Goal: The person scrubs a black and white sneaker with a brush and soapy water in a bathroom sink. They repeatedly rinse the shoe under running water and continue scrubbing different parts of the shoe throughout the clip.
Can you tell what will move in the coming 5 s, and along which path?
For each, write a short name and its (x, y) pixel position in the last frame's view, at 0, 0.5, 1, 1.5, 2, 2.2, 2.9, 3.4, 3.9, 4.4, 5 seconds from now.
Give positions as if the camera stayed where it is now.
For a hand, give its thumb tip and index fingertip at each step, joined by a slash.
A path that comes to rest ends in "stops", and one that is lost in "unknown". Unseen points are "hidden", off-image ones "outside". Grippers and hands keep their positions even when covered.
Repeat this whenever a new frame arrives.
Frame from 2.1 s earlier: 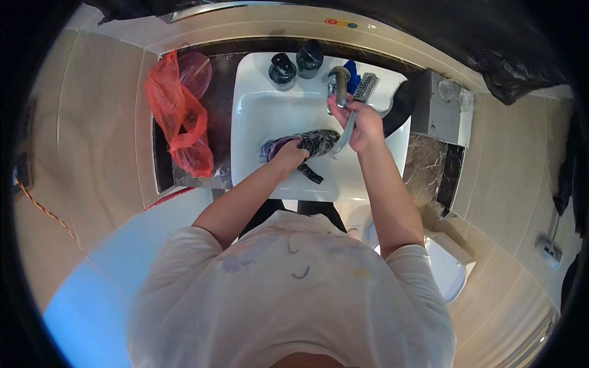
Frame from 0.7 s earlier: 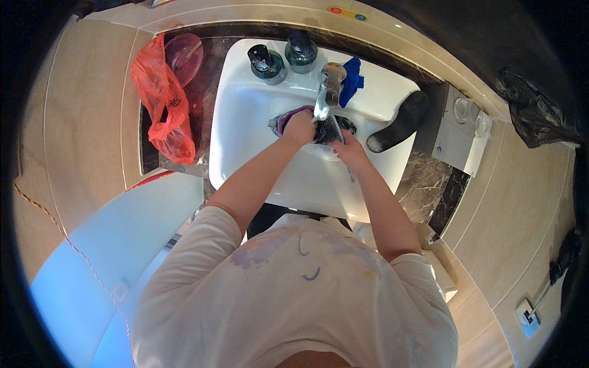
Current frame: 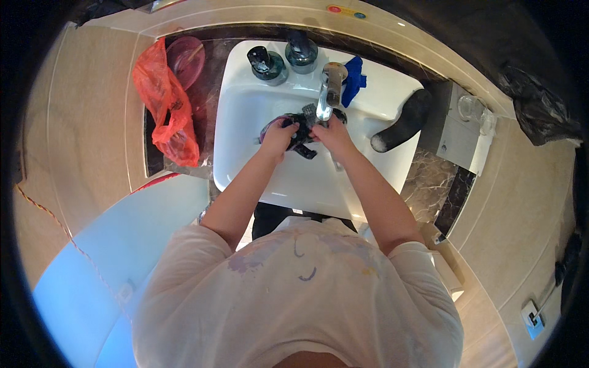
black, white and purple sneaker: (302, 129) (315, 131) (299, 129) (303, 129) (335, 151) (338, 151) (298, 137) (304, 140) (311, 134) (318, 129) (296, 131)
grey scrubbing brush: (322, 132) (330, 131) (352, 141) (353, 146) (375, 170) (377, 172) (351, 160) (337, 142) (347, 135) (355, 130) (343, 136)
left hand: (298, 124)/(299, 121) (316, 115)/(322, 118) (310, 145)/(309, 141) (301, 136)/(300, 134) (320, 134)/(326, 134) (310, 121)/(327, 127) (267, 124)/(287, 124) (317, 179)/(311, 168) (278, 139)/(312, 135) (306, 135)/(325, 131) (279, 136)/(287, 136)
right hand: (312, 128)/(314, 117) (314, 120)/(324, 117) (347, 129)/(348, 129) (345, 129)/(342, 129) (359, 167)/(362, 151) (359, 173)/(366, 154) (335, 159)/(338, 150) (319, 135)/(326, 125) (331, 144)/(336, 119) (342, 130)/(350, 119) (330, 137)/(337, 122)

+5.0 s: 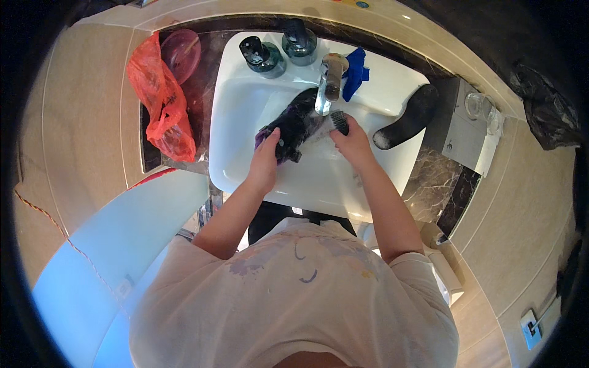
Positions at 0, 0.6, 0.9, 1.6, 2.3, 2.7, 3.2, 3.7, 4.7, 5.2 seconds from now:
black, white and purple sneaker: (294, 126) (317, 130) (318, 122) (319, 123) (309, 130) (305, 129) (299, 124) (298, 153) (281, 169) (280, 176)
grey scrubbing brush: (344, 132) (339, 132) (345, 130) (350, 127) (325, 133) (330, 142) (333, 139) (352, 136) (318, 134) (315, 126)
left hand: (277, 131)/(285, 131) (304, 113)/(316, 118) (328, 122)/(325, 119) (340, 122)/(331, 117) (303, 96)/(321, 112) (311, 123)/(304, 124) (311, 135)/(294, 122) (309, 160)/(294, 143) (277, 155)/(279, 152) (271, 159)/(276, 158)
right hand: (331, 132)/(338, 117) (332, 136)/(339, 106) (338, 136)/(346, 114) (343, 129)/(353, 113) (307, 137)/(331, 113) (315, 139)/(328, 121) (319, 114)/(316, 114) (344, 138)/(355, 98) (317, 143)/(316, 123) (315, 134)/(316, 115)

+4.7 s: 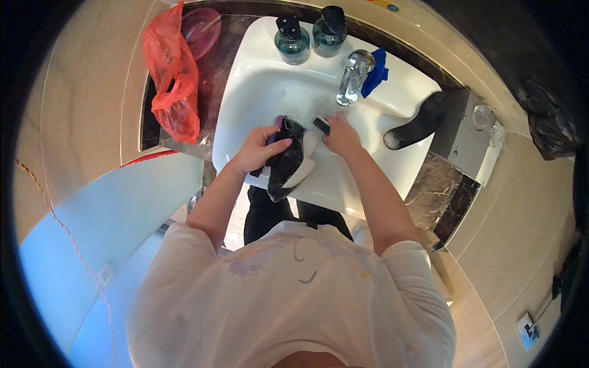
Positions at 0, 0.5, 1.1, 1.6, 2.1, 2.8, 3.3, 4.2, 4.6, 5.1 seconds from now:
black, white and purple sneaker: (290, 158) (289, 165) (269, 169) (263, 143) (241, 103) (241, 150) stops
grey scrubbing brush: (327, 130) (324, 122) (356, 131) (348, 142) (348, 152) (361, 128) (338, 133) (345, 134) (346, 152) (350, 127)
left hand: (287, 143)/(289, 141) (281, 146)/(286, 146) (274, 165)/(257, 157) (264, 124)/(271, 122) (223, 94)/(255, 91) (272, 155)/(274, 142) (235, 134)/(248, 130) (237, 131)/(250, 128) (245, 133)/(256, 130) (232, 129)/(247, 127)
right hand: (325, 138)/(326, 118) (324, 129)/(326, 110) (346, 139)/(356, 125) (344, 128)/(340, 120) (347, 134)/(345, 128) (360, 110)/(357, 98) (345, 111)/(339, 113) (338, 124)/(335, 114) (345, 136)/(343, 132) (367, 115)/(361, 106)

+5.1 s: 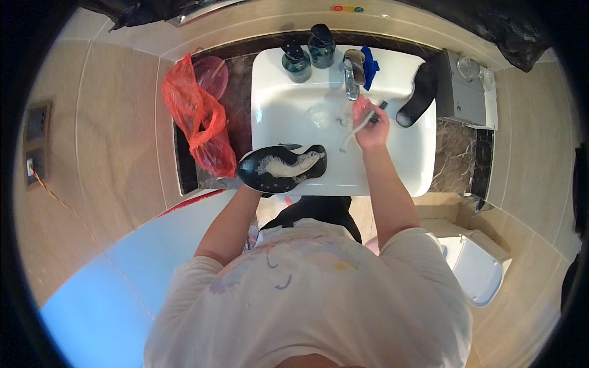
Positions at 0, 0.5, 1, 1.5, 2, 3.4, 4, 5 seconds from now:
black, white and purple sneaker: (281, 167) (281, 167) (282, 166) (281, 165) (279, 163) (286, 164) (311, 143) (325, 141)
grey scrubbing brush: (366, 121) (338, 124) (344, 124) (344, 127) (333, 122) (346, 119) (361, 114) (327, 75)
left hand: (266, 154)/(279, 149) (265, 153)/(275, 150) (272, 153)/(282, 149) (284, 158)/(289, 151) (285, 157)/(292, 149) (290, 160)/(295, 150) (290, 127)/(307, 134) (316, 136)/(319, 144)
right hand: (376, 107)/(369, 101) (346, 104)/(340, 101) (349, 108)/(341, 106) (346, 110)/(335, 106) (333, 105)/(325, 102) (343, 121)/(342, 110) (362, 120)/(358, 88) (298, 39)/(302, 76)

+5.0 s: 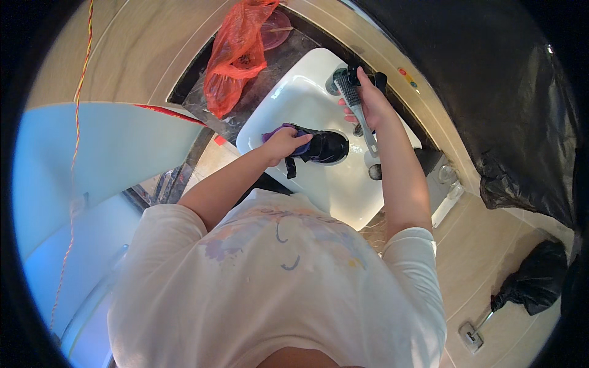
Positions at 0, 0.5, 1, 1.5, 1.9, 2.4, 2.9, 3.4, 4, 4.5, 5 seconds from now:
black, white and purple sneaker: (311, 145) (315, 142) (316, 141) (316, 135) (313, 128) (317, 120) (307, 127) (342, 113) (343, 93) (335, 80) (329, 97)
grey scrubbing brush: (355, 106) (351, 95) (351, 95) (351, 100) (364, 129) (336, 143) (328, 149) (370, 162) (360, 131) (361, 111) (359, 108)
left hand: (309, 137)/(304, 144) (303, 128)/(308, 134) (305, 137)/(309, 138) (305, 130)/(309, 133) (303, 125)/(307, 127) (317, 117)/(321, 119) (312, 109)/(320, 119) (347, 109)/(347, 118) (349, 95)/(346, 116) (335, 85)/(342, 106) (326, 93)/(339, 109)
right hand: (361, 69)/(338, 92) (357, 69)/(341, 91) (357, 69)/(342, 92) (360, 73)/(341, 97) (373, 101)/(349, 112) (316, 138)/(333, 124) (310, 145)/(334, 121) (372, 160)/(376, 137) (345, 142)/(370, 120) (344, 122)/(366, 99) (346, 118)/(363, 97)

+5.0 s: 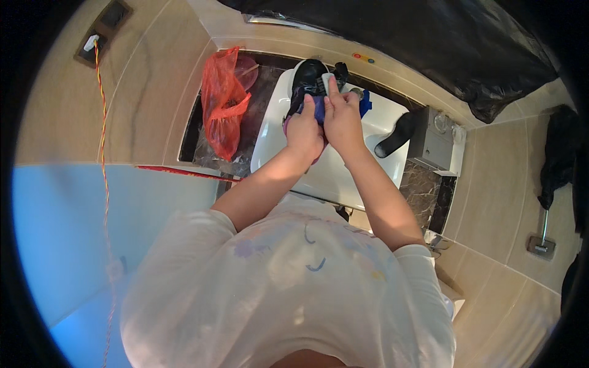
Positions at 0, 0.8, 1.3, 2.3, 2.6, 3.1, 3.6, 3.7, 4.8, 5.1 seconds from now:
black, white and purple sneaker: (306, 97) (301, 90) (316, 99) (316, 103) (316, 117) (309, 118) (313, 112) (313, 119) (316, 123) (317, 126)
grey scrubbing brush: (331, 92) (326, 107) (337, 106) (367, 129) (341, 112) (334, 113) (314, 130) (334, 117) (331, 118) (344, 118)
left hand: (302, 93)/(319, 103) (302, 89)/(317, 101) (310, 98)/(323, 107) (314, 102)/(326, 118) (314, 115)/(330, 116) (304, 113)/(320, 113) (301, 116)/(317, 116) (303, 119)/(317, 117) (306, 122)/(322, 119) (310, 121)/(324, 122)
right hand: (325, 105)/(329, 82) (325, 121)/(329, 95) (327, 121)/(333, 97) (360, 123)/(372, 104) (333, 123)/(339, 102) (326, 127)/(327, 104) (317, 145)/(313, 122) (330, 133)/(330, 109) (326, 137)/(323, 113) (333, 135)/(332, 113)

